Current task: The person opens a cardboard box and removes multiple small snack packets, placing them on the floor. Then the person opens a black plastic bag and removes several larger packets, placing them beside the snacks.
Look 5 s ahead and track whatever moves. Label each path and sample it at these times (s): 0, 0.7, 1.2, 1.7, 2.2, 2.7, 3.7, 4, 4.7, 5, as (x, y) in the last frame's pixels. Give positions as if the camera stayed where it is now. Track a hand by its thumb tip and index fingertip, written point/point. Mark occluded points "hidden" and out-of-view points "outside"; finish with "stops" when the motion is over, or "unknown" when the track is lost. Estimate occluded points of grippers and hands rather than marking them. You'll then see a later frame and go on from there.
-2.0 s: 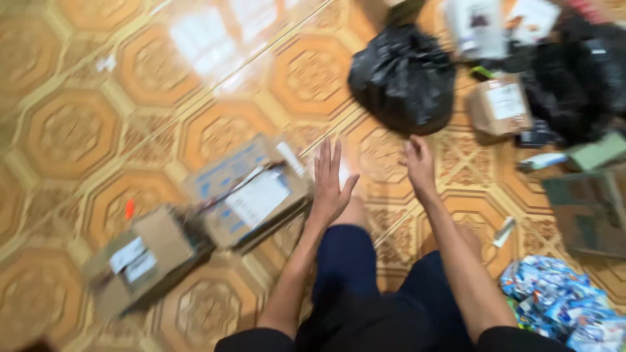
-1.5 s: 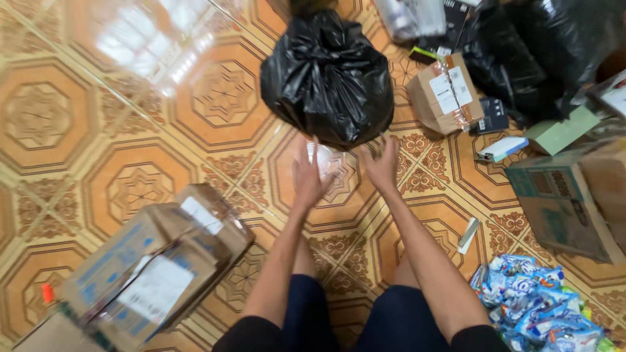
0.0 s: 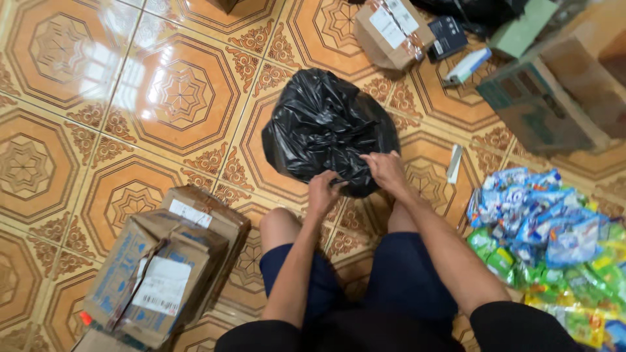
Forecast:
black plastic bag: (330, 132) (355, 161) (354, 163) (358, 166) stops
left hand: (345, 182)/(339, 178) (344, 188)/(351, 177) (357, 165)/(349, 165) (363, 164)/(357, 172) (360, 177)/(359, 163) (352, 170)/(343, 170) (340, 168)/(335, 166) (342, 170)/(342, 166) (348, 169)/(346, 167) (353, 167)/(350, 163)
right hand: (365, 157)/(364, 159) (360, 193)/(371, 168) (359, 176)/(359, 170) (368, 183)/(374, 168) (365, 165)/(360, 169) (350, 181)/(355, 172) (346, 171)/(356, 169) (348, 173)/(353, 177) (359, 175)/(357, 164) (355, 167)/(354, 164)

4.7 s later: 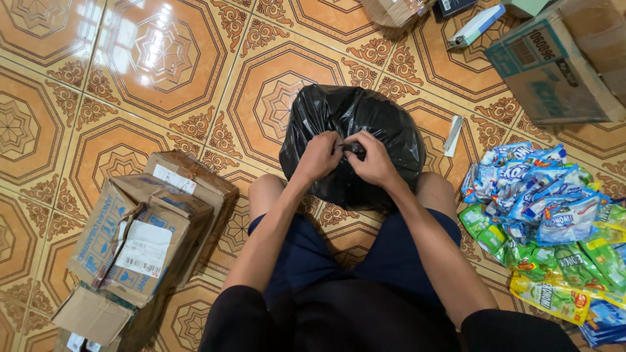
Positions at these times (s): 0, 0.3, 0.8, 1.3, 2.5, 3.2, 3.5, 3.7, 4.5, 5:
left hand: (340, 146)/(337, 144) (344, 143)/(341, 140) (343, 148)/(342, 144) (336, 142)/(335, 138) (340, 125)/(324, 137) (348, 146)/(340, 126) (349, 152)/(332, 131) (343, 162)/(326, 152) (322, 184)/(313, 172) (301, 154)/(297, 155)
right hand: (350, 153)/(349, 141) (348, 145)/(348, 142) (346, 154)/(352, 149) (345, 160)/(353, 155) (362, 215)/(350, 210) (345, 141)/(346, 149) (365, 150)/(370, 156) (383, 156)/(403, 172) (419, 176)/(418, 171) (423, 166)/(424, 144)

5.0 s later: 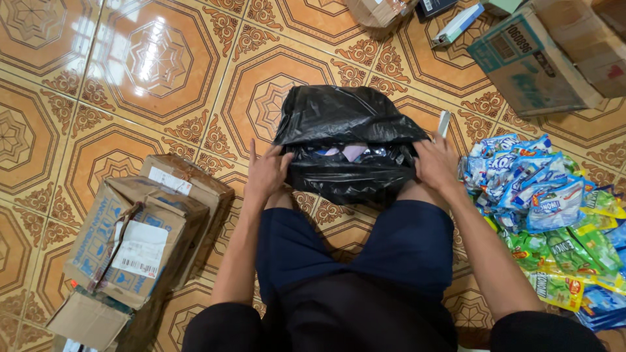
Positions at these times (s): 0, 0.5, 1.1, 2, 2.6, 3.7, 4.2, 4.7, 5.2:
black plastic bag: (348, 146) (341, 146) (337, 138) (346, 136) (343, 128) (341, 144) stops
pink and navy JAGO seed packet: (340, 153) (340, 153) (340, 153) (341, 118) (329, 128) (341, 127) (369, 127) (378, 117) (395, 111)
left hand: (293, 155)/(289, 156) (262, 153)/(268, 125) (333, 152)/(330, 139) (326, 105)/(316, 84) (319, 151)/(306, 115) (317, 126)/(319, 117) (345, 111)/(341, 123) (355, 72)/(362, 87) (292, 124)/(331, 114)
right hand: (413, 161)/(413, 140) (409, 150)/(411, 119) (398, 129)/(396, 120) (376, 104)/(372, 97) (350, 117)/(344, 108) (373, 140)/(387, 86) (368, 145)/(369, 126) (388, 128)/(399, 100) (416, 118)/(413, 98)

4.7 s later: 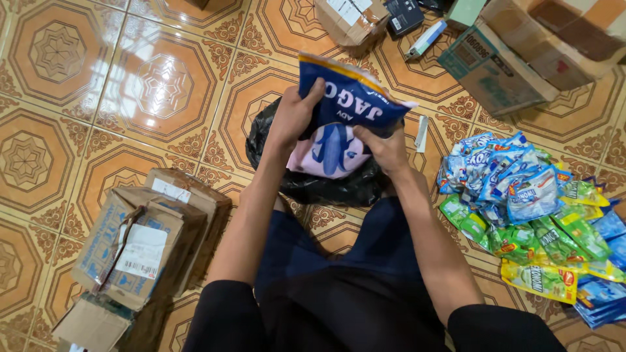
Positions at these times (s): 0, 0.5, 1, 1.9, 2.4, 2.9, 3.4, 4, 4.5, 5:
cardboard box with blue print: (135, 248) (135, 248) (135, 248) (135, 248) (135, 248) (135, 248) (135, 248) (135, 248) (167, 266) (139, 268)
plain brown cardboard box with white label: (186, 208) (186, 208) (186, 208) (186, 208) (186, 208) (186, 208) (186, 208) (186, 208) (217, 222) (177, 282)
pink and navy JAGO seed packet: (344, 119) (358, 114) (347, 112) (325, 131) (261, 170) (226, 189) (324, 115) (301, 127) (302, 187) (302, 187)
left hand: (321, 82)/(330, 95) (269, 126)/(306, 121) (321, 166)/(317, 144) (294, 165)/(294, 152) (190, 254)/(204, 231) (186, 253)/(202, 233) (273, 173)/(239, 174) (184, 272)/(200, 267) (191, 326)/(207, 302) (149, 347)/(171, 322)
right hand: (356, 130)/(364, 106) (376, 119)/(375, 103) (371, 119)/(363, 112) (347, 138)/(344, 131) (281, 171)/(273, 168) (242, 187)/(236, 186) (341, 116)/(333, 114) (314, 130)/(318, 135) (213, 234)/(224, 228) (173, 242)/(184, 234)

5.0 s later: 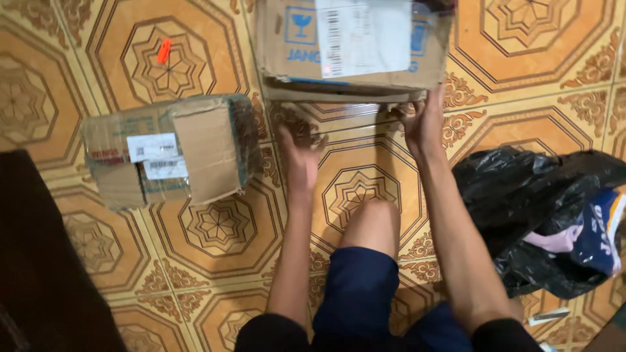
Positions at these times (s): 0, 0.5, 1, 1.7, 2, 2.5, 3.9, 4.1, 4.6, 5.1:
black plastic bag: (540, 217) (540, 217) (540, 217) (540, 217) (540, 217) (540, 217) (540, 217) (540, 217) (540, 217) (590, 220)
cardboard box with blue print: (354, 34) outside stops
plain brown cardboard box with white label: (347, 93) (456, 13) stops
cardboard box with teal print and loose flap: (168, 152) (163, 131) (198, 59) stops
pink and navy JAGO seed packet: (585, 233) (585, 233) (585, 233) outside (618, 172) outside (354, 155) (353, 150) (329, 143) (335, 114)
left hand: (281, 133)/(298, 119) (160, 180)/(178, 150) (250, 160)/(241, 144) (603, 223)/outside (609, 196)/(602, 153) outside/(620, 178) (347, 150)/(345, 122) (344, 165)/(313, 141) (346, 165)/(309, 139) (553, 252)/(591, 226)
right hand: (437, 82)/(428, 71) (260, 135)/(249, 133) (345, 134)/(329, 119) (625, 198)/(603, 193) (625, 189)/(614, 180) outside (353, 207)/(351, 200) (352, 209)/(367, 200) (357, 217)/(378, 190) (551, 247)/(580, 232)

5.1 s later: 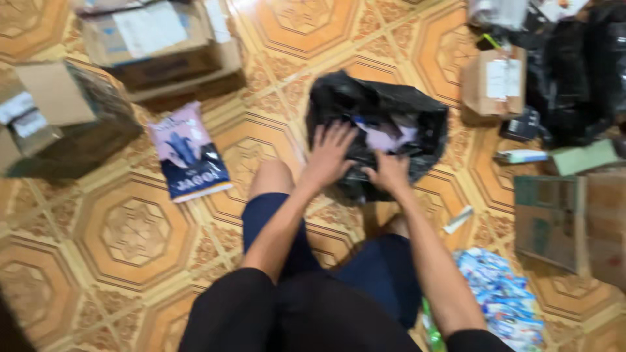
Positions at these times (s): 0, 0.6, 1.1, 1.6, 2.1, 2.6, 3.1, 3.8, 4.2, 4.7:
black plastic bag: (377, 135) (377, 128) (385, 132) (391, 131) (402, 127) stops
pink and navy JAGO seed packet: hidden (383, 148) (374, 150) (376, 150) (409, 159) (410, 148) (446, 117) (234, 161) (211, 165) (200, 166)
left hand: (353, 164)/(353, 129) (357, 150)/(349, 148) (343, 160)/(346, 158) (357, 156)/(366, 153) (405, 158)/(416, 155) (458, 126)/(458, 119) (368, 149)/(364, 121) (226, 176)/(226, 168) (208, 186)/(188, 177) (212, 197)/(179, 175)
right hand: (362, 167)/(375, 147) (384, 170)/(388, 181) (364, 163)/(367, 145) (375, 156)/(372, 152) (394, 189)/(395, 150) (427, 138)/(421, 140) (511, 94)/(479, 113) (232, 175)/(251, 142) (211, 178)/(225, 153) (211, 179)/(218, 154)

